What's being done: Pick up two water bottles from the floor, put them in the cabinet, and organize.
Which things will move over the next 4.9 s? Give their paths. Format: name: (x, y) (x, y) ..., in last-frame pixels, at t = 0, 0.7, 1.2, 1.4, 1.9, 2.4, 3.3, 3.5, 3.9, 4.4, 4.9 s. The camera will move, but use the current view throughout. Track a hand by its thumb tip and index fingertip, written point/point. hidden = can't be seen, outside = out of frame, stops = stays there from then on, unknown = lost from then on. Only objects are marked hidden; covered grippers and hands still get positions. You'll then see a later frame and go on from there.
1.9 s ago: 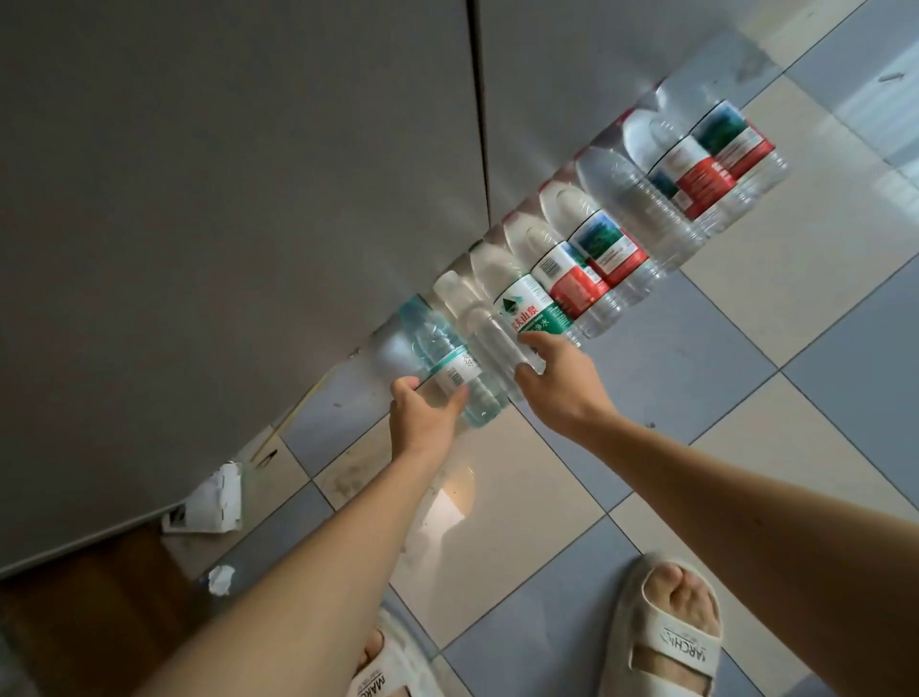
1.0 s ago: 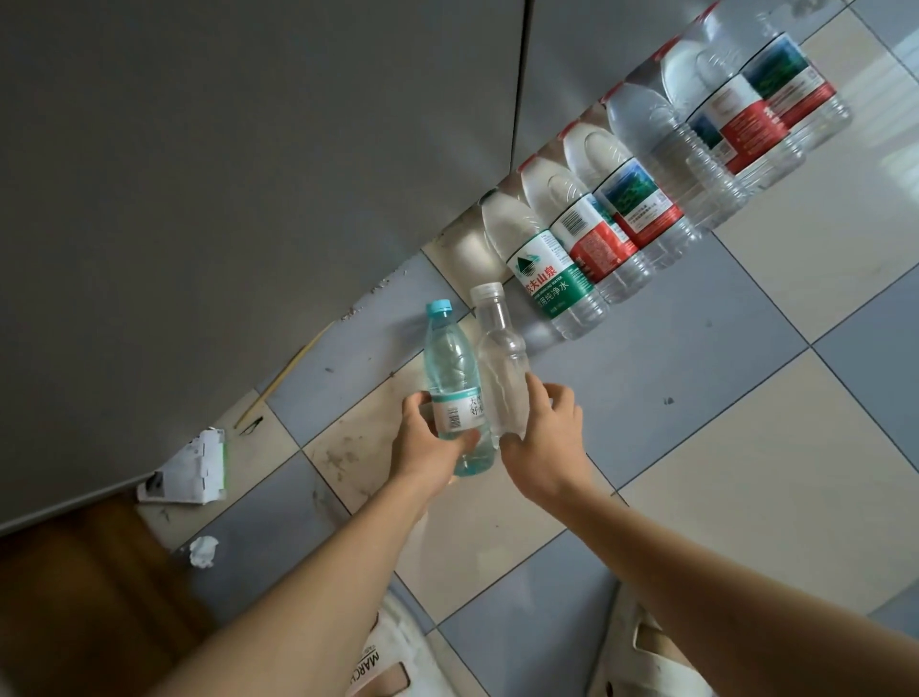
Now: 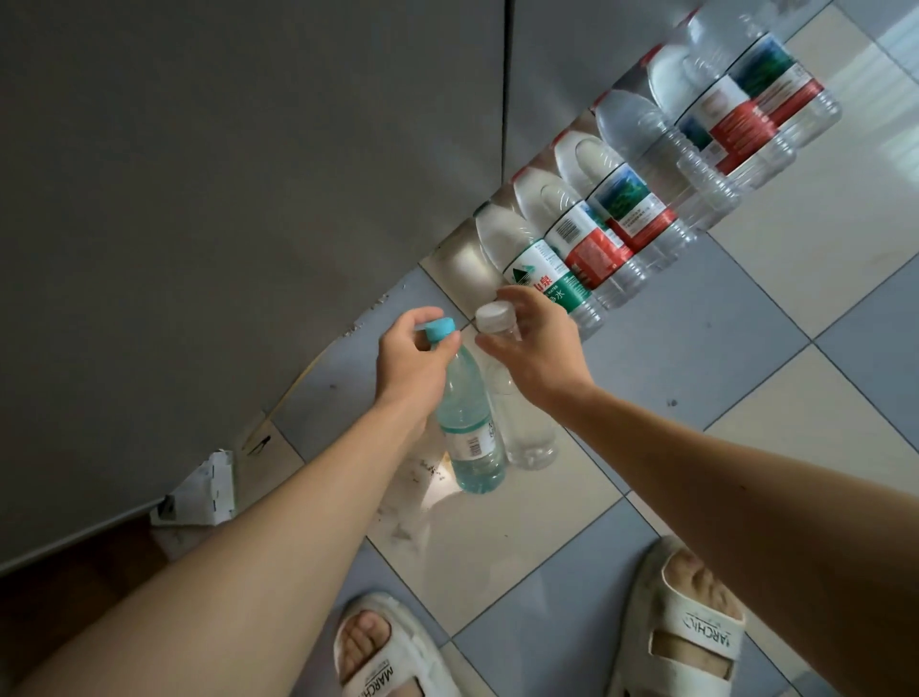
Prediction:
teal bottle with blue cap: (465, 412) (445, 358) (442, 354) (445, 352) (447, 330) hidden hidden hidden hidden hidden hidden
clear bottle with wide white cap: (517, 394) (513, 337) (513, 335) (514, 334) (604, 280) hidden hidden hidden hidden hidden hidden
left hand: (455, 332)/(444, 313) (448, 372)/(444, 334) (483, 377)/(431, 329) (480, 373)/(436, 328) (518, 361)/(418, 303) unknown
right hand: (478, 336)/(498, 291) (501, 367)/(511, 305) (493, 373)/(510, 307) (490, 371)/(507, 309) (565, 334)/(626, 216) unknown

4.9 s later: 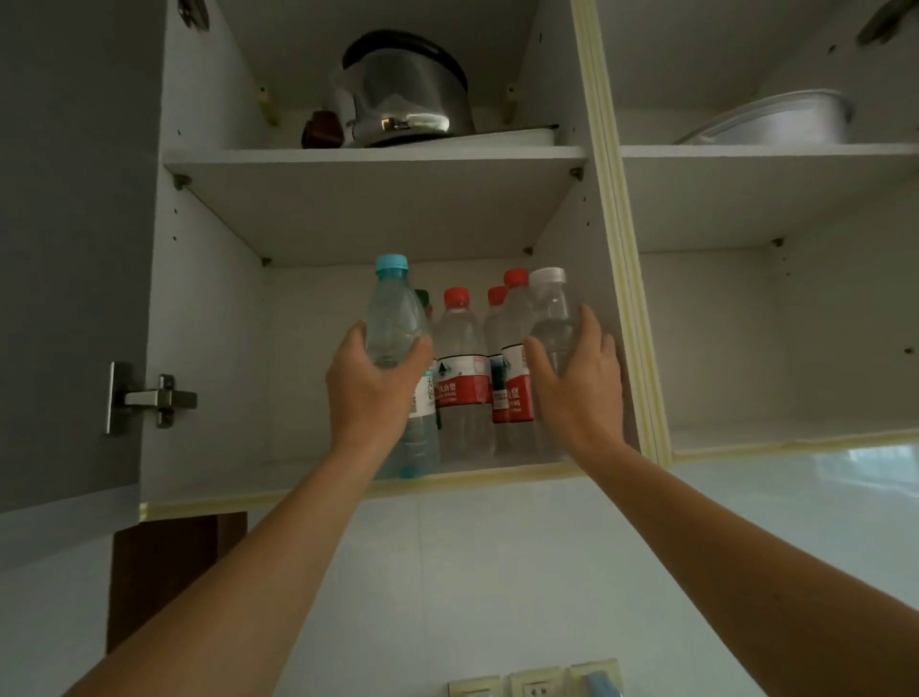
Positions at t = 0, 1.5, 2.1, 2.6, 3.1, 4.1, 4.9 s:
teal bottle with blue cap: (401, 368) (324, 382) (278, 387) (277, 388) (284, 392) stops
red-capped water bottle: (461, 377) (439, 373) (336, 383) (310, 388) (320, 391) (333, 391) (304, 396)
left hand: (424, 336)/(403, 334) (352, 361)/(323, 352) (308, 372)/(261, 353) (306, 376)/(275, 363) (314, 386)/(281, 369) (280, 439)/(294, 345) (279, 424)/(279, 344)
right hand: (530, 335)/(584, 301) (424, 417)/(462, 337) (344, 435)/(364, 366) (320, 431)/(339, 383) (321, 427)/(345, 385) (332, 424)/(364, 369) (320, 431)/(335, 406)

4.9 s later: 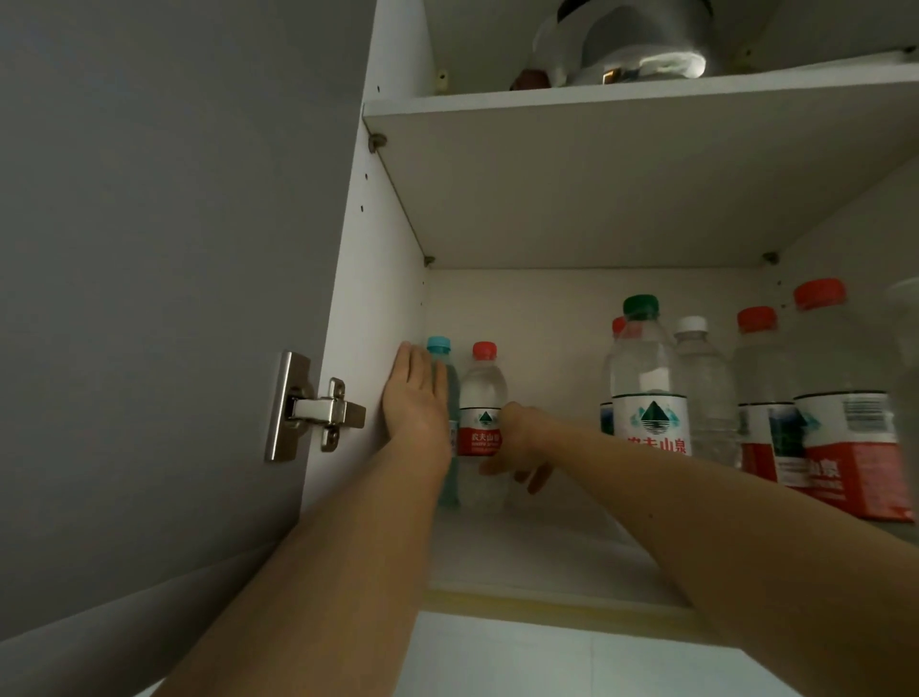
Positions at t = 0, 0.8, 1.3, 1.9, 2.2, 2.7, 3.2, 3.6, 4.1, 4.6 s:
teal bottle with blue cap: (447, 420) (483, 391) stops
red-capped water bottle: (482, 425) (586, 389) stops
green-capped water bottle: (649, 410) (649, 410) (661, 423) (569, 420) (549, 420) (533, 416) (521, 416) (522, 416) (486, 411) (461, 408)
clear bottle with small white cap: (702, 402) (702, 402) (702, 402) (702, 402) (725, 428) (673, 402) (640, 424) (626, 427) (580, 422) (567, 425)
red-capped water bottle: (609, 395) (609, 395) (609, 395) (609, 395) (609, 395) (609, 395) (609, 395) (609, 395) (609, 395) (675, 499)
left hand: (430, 453)/(438, 355) (508, 373)/(475, 330) (691, 415)/(625, 333) (591, 415)/(554, 335) (570, 415)/(528, 336) (556, 413)/(517, 343) (543, 408)/(500, 339) (542, 412)/(505, 344) (509, 403)/(465, 324) (506, 389)/(440, 325)
right hand: (479, 470)/(494, 439) (669, 277)/(658, 245) (720, 306)/(718, 272) (676, 342)/(703, 286) (655, 339)/(675, 310) (625, 337)/(644, 333) (588, 363)/(600, 361) (577, 374)/(600, 360) (542, 361)/(559, 358) (630, 483)/(622, 434)

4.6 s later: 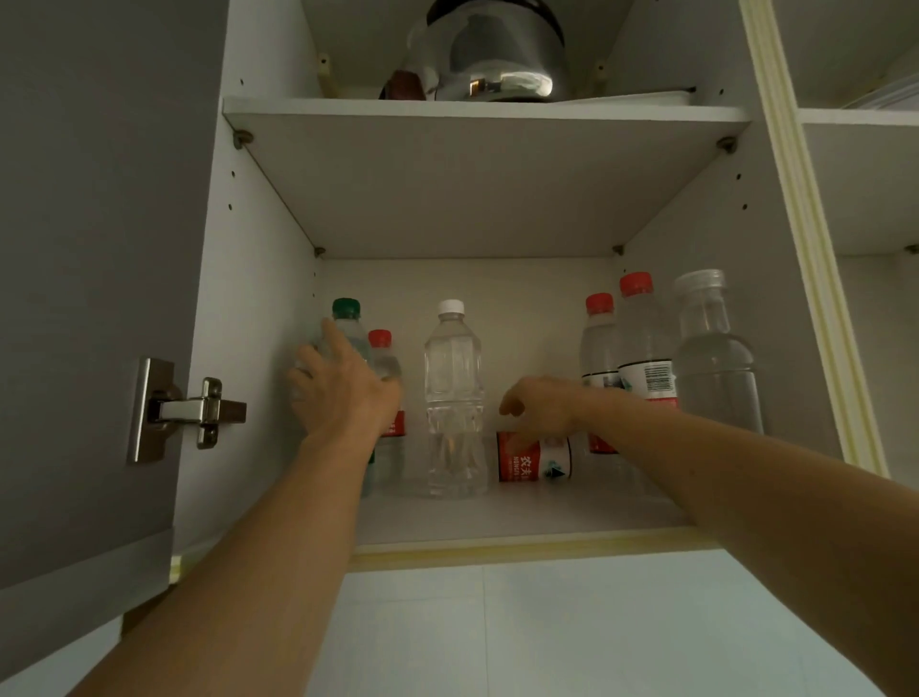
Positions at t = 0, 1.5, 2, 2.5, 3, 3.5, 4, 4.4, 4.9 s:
green-capped water bottle: (349, 395) (341, 393) (391, 399) (418, 400) (427, 400) (432, 400) (425, 404) (426, 402) (460, 386)
clear bottle with small white cap: (454, 402) (453, 399) (450, 402) (459, 401) (467, 405) (475, 403) (472, 405) (474, 403) (505, 377)
red-capped water bottle: (534, 457) (530, 395) stops
left hand: (394, 375)/(327, 318) (382, 354)/(323, 321) (414, 389)/(379, 347) (441, 424)/(388, 326) (419, 450)/(433, 323) (437, 447)/(439, 333) (435, 444)/(438, 339) (432, 428)/(431, 340) (497, 323)/(478, 299)
right hand: (505, 447)/(502, 406) (449, 434)/(456, 374) (436, 439)/(458, 402) (452, 434)/(475, 381) (472, 442)/(455, 332) (476, 438)/(467, 335) (474, 436)/(466, 336) (474, 434)/(469, 341) (601, 306)/(614, 240)

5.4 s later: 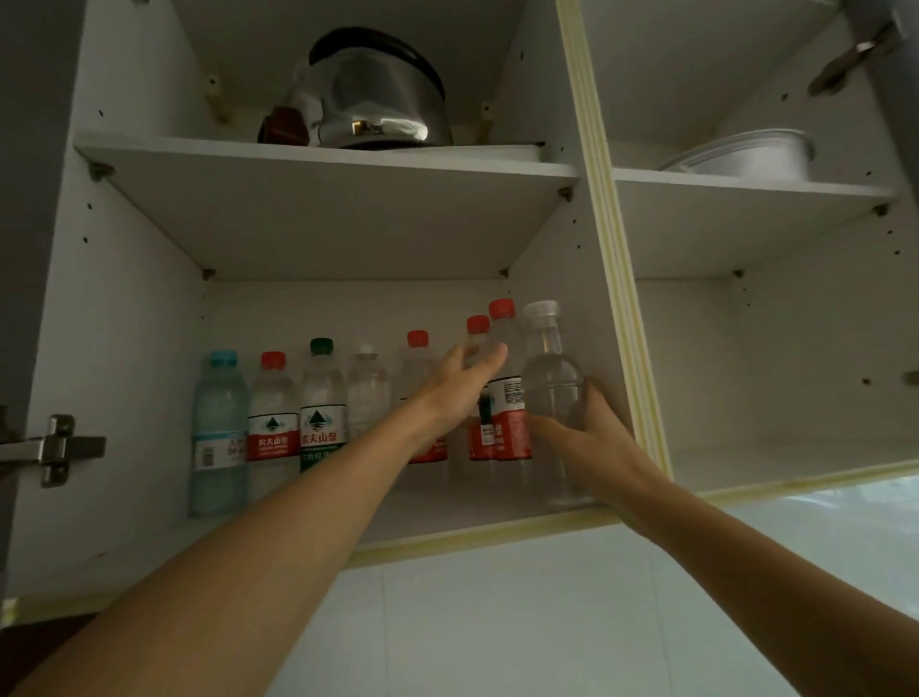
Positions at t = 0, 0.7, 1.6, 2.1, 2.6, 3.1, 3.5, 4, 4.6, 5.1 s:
clear bottle with wide white cap: (554, 402) (466, 411) (315, 425) (395, 422) (439, 418) (458, 415) stops
red-capped water bottle: (507, 395) (424, 403) (249, 422) (251, 412) stops
red-capped water bottle: (481, 407) (481, 407) (481, 407) (481, 407) (488, 404) (505, 404) (504, 403) (502, 407) stops
left hand: (504, 337)/(488, 340) (489, 365)/(405, 324) (350, 396)/(289, 312) (427, 388)/(405, 304) (467, 416)/(458, 342) (475, 441)/(472, 345) (476, 439)/(466, 351) (476, 438)/(462, 351) (467, 455)/(460, 359) (472, 450)/(463, 366)
right hand: (518, 412)/(558, 385) (438, 427)/(434, 410) (273, 450)/(281, 461) (462, 374)/(463, 364) (465, 396)/(488, 348) (481, 392)/(505, 346) (481, 402)/(508, 341) (480, 415)/(501, 354) (513, 460)/(484, 352) (512, 465)/(486, 359)

